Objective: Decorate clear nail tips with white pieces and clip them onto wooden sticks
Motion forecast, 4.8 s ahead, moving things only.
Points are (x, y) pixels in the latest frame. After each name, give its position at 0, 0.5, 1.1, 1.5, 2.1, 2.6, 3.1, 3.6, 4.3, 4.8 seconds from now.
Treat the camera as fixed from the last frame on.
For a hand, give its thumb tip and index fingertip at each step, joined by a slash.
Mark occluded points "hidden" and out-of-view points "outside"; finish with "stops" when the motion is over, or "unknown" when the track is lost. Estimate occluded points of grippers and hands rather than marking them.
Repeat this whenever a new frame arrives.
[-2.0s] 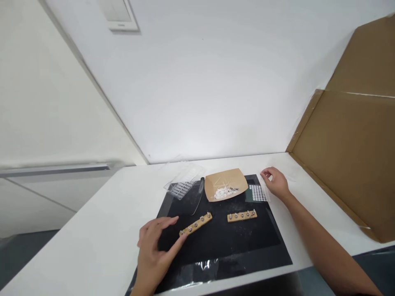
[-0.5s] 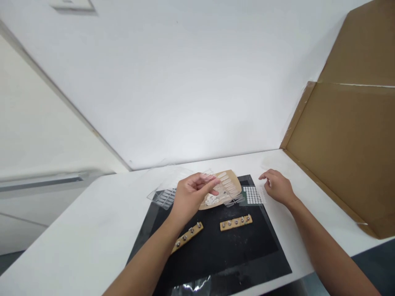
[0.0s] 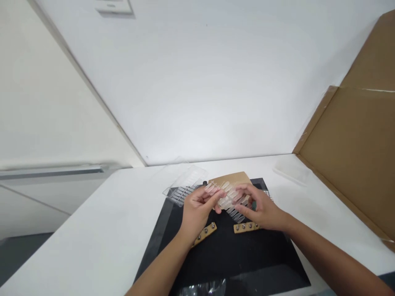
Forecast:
strip of clear nail tips: (231, 201) (237, 200) (238, 204) (243, 206) (254, 220) (254, 225) (258, 238) (258, 232) (260, 234) (262, 237)
left hand: (224, 192)/(221, 194) (226, 197)/(226, 195) (229, 197)/(228, 199) (235, 204)/(236, 206) (241, 215)/(243, 211) (239, 216)/(244, 213) (243, 224)/(247, 227) (240, 218)/(240, 218) (230, 220)/(235, 206) (232, 215)/(235, 208)
right hand: (237, 207)/(235, 191) (245, 201)/(243, 199) (247, 200)/(245, 185) (246, 201)/(244, 191) (247, 210)/(245, 207) (246, 210)/(245, 206) (246, 222)/(245, 216) (247, 214)/(247, 208) (247, 217)/(246, 210) (247, 218)/(244, 210)

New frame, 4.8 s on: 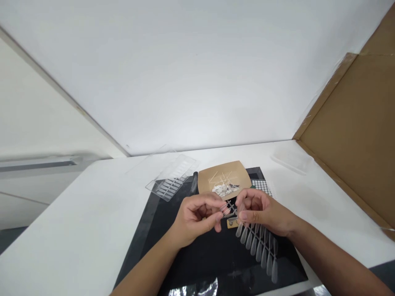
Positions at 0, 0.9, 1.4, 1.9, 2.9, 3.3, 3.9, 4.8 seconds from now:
strip of clear nail tips: (258, 242) (256, 244) (257, 237) (253, 228) (246, 232) (245, 232) (252, 217) (249, 223)
single clear nail tip: hidden hidden hidden hidden hidden hidden (234, 232) (233, 241)
left hand: (222, 216)/(226, 207) (226, 216)/(229, 209) (224, 209)/(226, 203) (221, 200)/(222, 197) (225, 207)/(226, 206) (221, 202)/(227, 202) (230, 230)/(240, 232) (228, 214)/(231, 216)
right hand: (240, 219)/(237, 208) (237, 222)/(235, 214) (241, 213)/(239, 207) (241, 206)/(238, 198) (237, 212)/(231, 204) (235, 211)/(230, 203) (247, 193)/(245, 186) (243, 200)/(241, 192)

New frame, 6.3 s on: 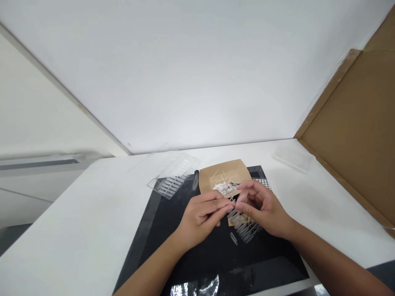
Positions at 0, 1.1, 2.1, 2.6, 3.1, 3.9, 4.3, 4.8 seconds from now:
strip of clear nail tips: (245, 224) (244, 225) (244, 216) (244, 213) (242, 211) (241, 209) (246, 219) (240, 215)
left hand: (229, 208)/(238, 206) (227, 210)/(238, 207) (228, 209)/(238, 208) (228, 208)/(237, 207) (228, 205)/(236, 207) (227, 204)/(235, 204) (219, 202)/(226, 200) (220, 200)/(227, 198)
right hand: (237, 206)/(237, 192) (233, 213)/(234, 199) (237, 212)/(236, 207) (236, 209)/(237, 198) (239, 202)/(241, 196) (251, 196)/(250, 198) (254, 185)/(252, 186) (259, 189)/(250, 188)

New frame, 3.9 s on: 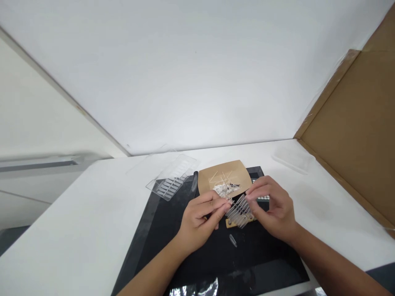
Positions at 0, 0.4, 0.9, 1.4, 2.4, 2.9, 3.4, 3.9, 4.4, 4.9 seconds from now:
strip of clear nail tips: (239, 211) (245, 221) (239, 217) (244, 230) (258, 246) (271, 246) (269, 202) hidden hidden hidden
single clear nail tip: hidden (245, 188) (242, 190) hidden hidden hidden hidden hidden (236, 188) (234, 208)
left hand: (226, 206)/(234, 206) (217, 204)/(224, 202) (219, 202)/(226, 199) (233, 212)/(239, 218) (229, 217)/(236, 213) (227, 213)/(235, 210) (218, 201)/(225, 195) (218, 199)/(225, 192) (218, 194)/(223, 189) (232, 212)/(235, 208)
right hand: (250, 198)/(249, 200) (253, 186)/(251, 187) (259, 190)/(249, 190) (236, 212)/(237, 213) (236, 206)/(240, 213) (240, 207)/(244, 217) (268, 167)/(267, 174) (278, 166)/(277, 167) (245, 191)/(241, 190) (234, 212)/(237, 210)

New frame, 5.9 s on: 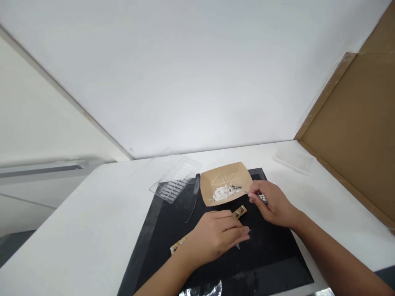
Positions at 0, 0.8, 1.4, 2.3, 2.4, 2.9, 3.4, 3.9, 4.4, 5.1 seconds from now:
black nail file: (194, 197) (194, 197) (194, 197) (194, 197) (194, 197) (201, 187) (208, 178) stops
single clear nail tip: (246, 192) (238, 208) (240, 208) (241, 197) (240, 196) (242, 190) (234, 183) (219, 177) (217, 180) (218, 172)
left hand: (248, 237)/(250, 233) (235, 211)/(242, 208) (233, 212)/(242, 210) (194, 200)/(191, 206) (192, 200)/(190, 205) (178, 192)/(180, 194) (209, 189)/(211, 185) (213, 192)/(213, 195) stops
right hand: (252, 195)/(252, 199) (241, 213)/(243, 217) (237, 215)/(245, 219) (246, 197)/(248, 201) (246, 196)/(248, 200) (247, 190)/(249, 194) (237, 182)/(239, 186) (221, 179)/(224, 186) (220, 176)/(224, 183) (221, 173)/(227, 181)

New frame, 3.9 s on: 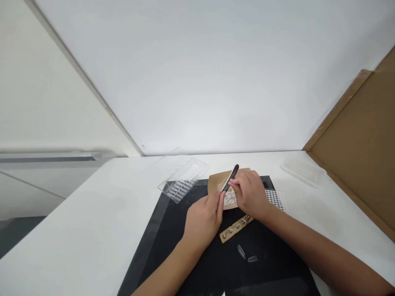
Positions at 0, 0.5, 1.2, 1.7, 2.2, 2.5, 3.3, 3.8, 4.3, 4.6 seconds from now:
black nail file: (229, 180) (227, 178) (229, 178) (231, 177) (232, 178) (231, 179) (229, 183) (226, 185) (223, 188) (222, 189)
single clear nail tip: (230, 182) (228, 185) (230, 176) (230, 175) (228, 177) (228, 177) (238, 175) (237, 175) (235, 176) (232, 180)
left hand: (223, 196)/(222, 199) (223, 195)/(223, 198) (224, 196)/(224, 198) (224, 196)/(224, 199) (224, 194)/(223, 197) (223, 194)/(222, 197) (217, 191)/(220, 187) (220, 190)/(222, 192) (222, 192)/(227, 199) (223, 194)/(227, 202)
right hand: (232, 184)/(234, 191) (231, 181)/(235, 188) (233, 177)/(238, 186) (232, 176)/(236, 185) (229, 178)/(234, 186) (230, 178)/(234, 186) (241, 173)/(243, 181) (241, 174)/(243, 181) (239, 175)/(241, 181) (234, 180)/(236, 187)

